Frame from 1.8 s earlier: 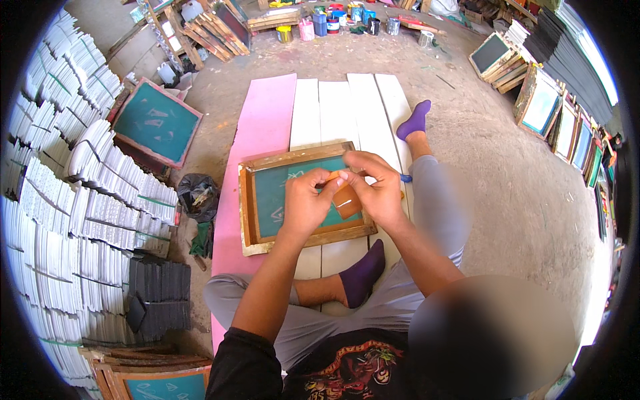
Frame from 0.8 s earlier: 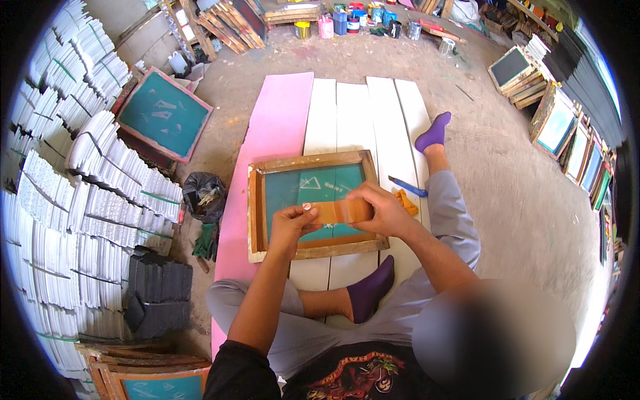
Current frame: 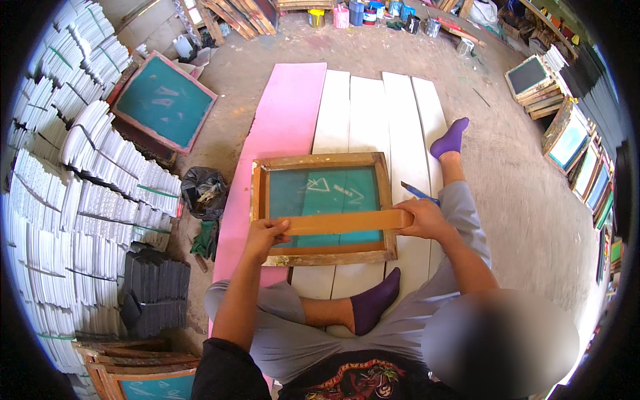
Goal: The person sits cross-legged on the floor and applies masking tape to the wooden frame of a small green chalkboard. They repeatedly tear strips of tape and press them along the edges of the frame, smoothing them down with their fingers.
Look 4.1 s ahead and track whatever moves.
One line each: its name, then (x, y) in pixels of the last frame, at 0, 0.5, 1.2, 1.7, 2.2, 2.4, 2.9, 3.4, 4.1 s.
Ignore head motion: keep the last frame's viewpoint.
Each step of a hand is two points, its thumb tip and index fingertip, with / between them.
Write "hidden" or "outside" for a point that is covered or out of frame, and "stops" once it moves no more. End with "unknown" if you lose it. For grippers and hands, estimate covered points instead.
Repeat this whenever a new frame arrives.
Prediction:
roll of brown tape: (402, 218) (412, 229) (411, 231) (407, 228) (413, 225) stops
blue utility knife: (420, 194) (420, 194) (420, 194) (420, 194) (420, 194) (420, 194) (420, 194) (417, 191) (395, 237)
strip of brown tape: (338, 223) (332, 237) (331, 236) (328, 235) stops
left hand: (287, 219)/(287, 226) (265, 236)/(264, 242) (261, 235)/(258, 238) stops
right hand: (397, 234)/(395, 207) (409, 245)/(412, 220) (405, 235)/(406, 221) (398, 226)/(404, 218) (385, 233)/(396, 209) (373, 240)/(388, 212) (402, 206)/(410, 195) (418, 197)/(424, 192) (395, 242)/(397, 229)

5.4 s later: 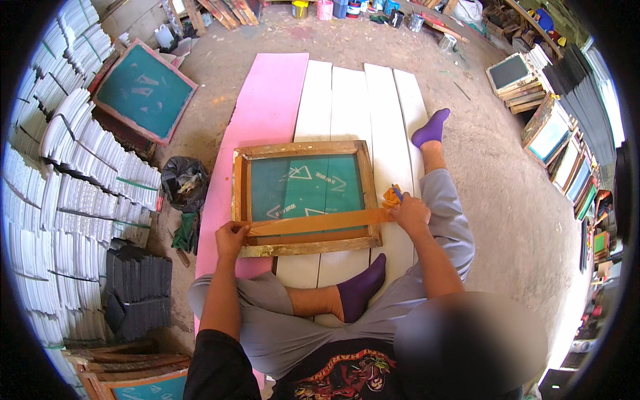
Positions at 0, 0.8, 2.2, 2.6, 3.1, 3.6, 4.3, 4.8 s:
roll of brown tape: (396, 213) (397, 212) (397, 212) (397, 212) (397, 212) (397, 212) (411, 201) (401, 161)
blue utility knife: (399, 196) (384, 192) hidden hidden hidden (384, 233) (418, 191) (395, 170)
strip of brown tape: (314, 223) (308, 224) (311, 221) (311, 220) (312, 224) (312, 224) (293, 236) (277, 245)
left hand: (247, 226)/(243, 227) (247, 225)/(244, 226) (247, 224)/(243, 225) (248, 223)/(244, 224) (248, 223)/(245, 223) (246, 224)/(242, 224) (235, 225)/(235, 228) (240, 213)/(235, 211)
right hand: (390, 210)/(405, 202) (375, 192)/(374, 193) (377, 231)/(378, 211) (377, 236)/(378, 214) (379, 247)/(380, 225) (380, 241)/(389, 223) (412, 205)/(415, 192) (393, 176)/(408, 161)

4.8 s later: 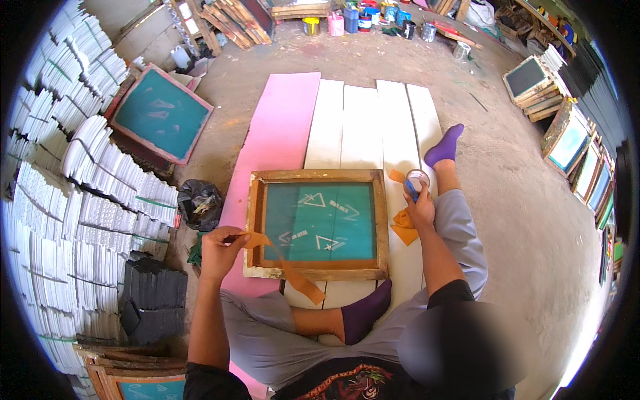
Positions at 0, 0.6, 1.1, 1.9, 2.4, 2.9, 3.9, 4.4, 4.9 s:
strip of brown tape: (285, 266) (303, 230) (292, 227) (322, 250) (322, 242) (318, 253) (318, 255) stops
left hand: (250, 234)/(246, 232) (288, 221)/(279, 214) (224, 211)/(222, 211) (266, 248)/(265, 248) (264, 246)/(264, 248) (253, 252)/(252, 252) (252, 257)/(251, 256) (258, 259)/(251, 256) (257, 263)/(255, 260)
right hand: (410, 196)/(425, 181) (303, 243)/(307, 215) (357, 245)/(355, 239) (383, 244)/(387, 245) (392, 230)/(394, 229) (388, 244)/(390, 243) (389, 248)/(393, 242) (389, 252)/(391, 247) (390, 251)/(391, 248)

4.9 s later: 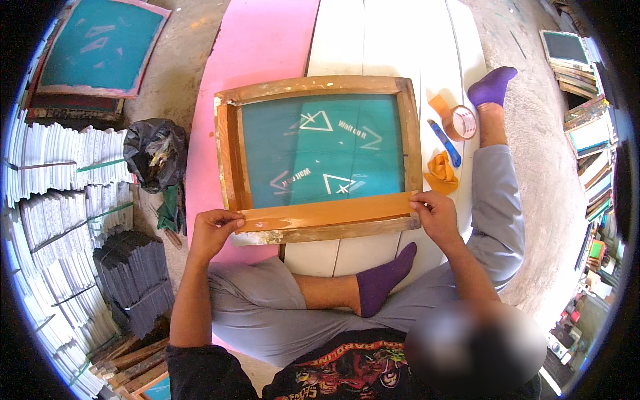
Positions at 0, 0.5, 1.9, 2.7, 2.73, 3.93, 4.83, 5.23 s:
wooden frame with green screen: (320, 157) (320, 157) (320, 157) (320, 157) (320, 157) (320, 157) (316, 128) (312, 116)
strip of brown tape: (327, 212) (326, 219) (326, 223) (325, 219) (325, 219) (325, 222) (325, 189) (322, 173)
left hand: (241, 222)/(239, 218) (245, 229)/(244, 223) (242, 230)/(240, 229) (242, 226)/(247, 222) (242, 226)/(247, 222) (241, 232)/(234, 226) (248, 214)/(253, 194) (250, 203)/(254, 181)
right hand: (414, 205)/(415, 200) (409, 210)/(408, 208) (406, 216)/(409, 215) (403, 212)/(411, 210) (403, 213)/(411, 210) (405, 216)/(412, 211) (403, 192)/(398, 180) (400, 181)/(396, 165)

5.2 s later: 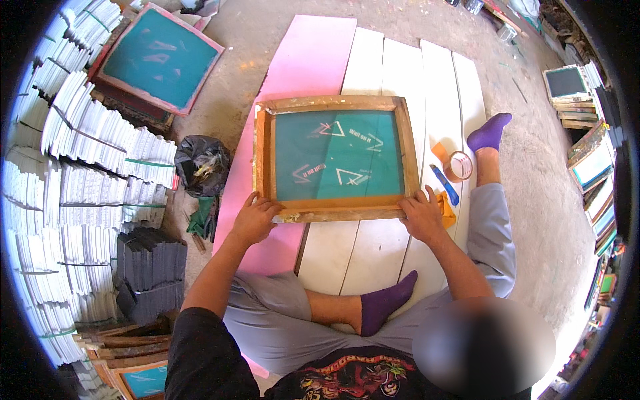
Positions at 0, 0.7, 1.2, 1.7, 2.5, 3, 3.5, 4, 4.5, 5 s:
left hand: (275, 225)/(281, 207) (312, 224)/(317, 207) (280, 218)/(283, 207) (269, 217)/(277, 211) (271, 228)/(278, 212) (272, 232)/(273, 215) (347, 199)/(315, 172) (347, 218)/(314, 181) (298, 221)/(273, 193) (266, 218)/(251, 197)
right hand: (405, 218)/(403, 204) (385, 217)/(381, 205) (401, 213)/(401, 200) (406, 210)/(405, 206) (405, 223)/(404, 208) (407, 228)/(408, 210) (359, 199)/(368, 167) (363, 219)/(370, 179) (376, 224)/(384, 186) (385, 232)/(392, 199)

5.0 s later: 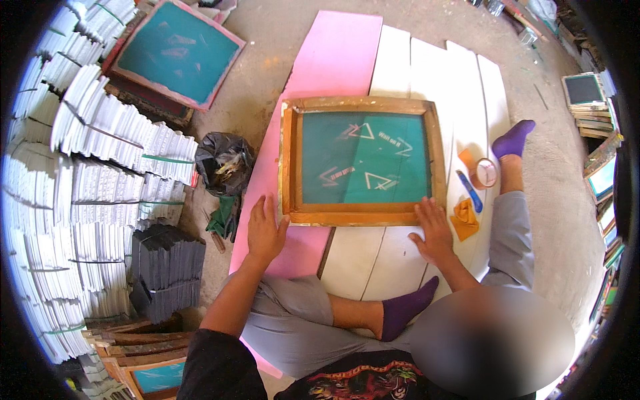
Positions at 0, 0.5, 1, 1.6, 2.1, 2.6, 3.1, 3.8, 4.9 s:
strip of brown tape: (360, 213) (360, 213) (360, 213) (360, 213) (360, 213) (360, 213) (360, 213) (372, 212) (329, 213)
left hand: (290, 220)/(274, 197) (289, 220)/(278, 208) stops
right hand: (408, 237)/(417, 205) (337, 262)/(337, 232) (297, 238)/(299, 217) (300, 236)/(308, 212) (307, 243)/(314, 219) (328, 233)/(332, 220) (312, 237)/(321, 204) (411, 227)/(426, 201) (425, 212)/(423, 197)

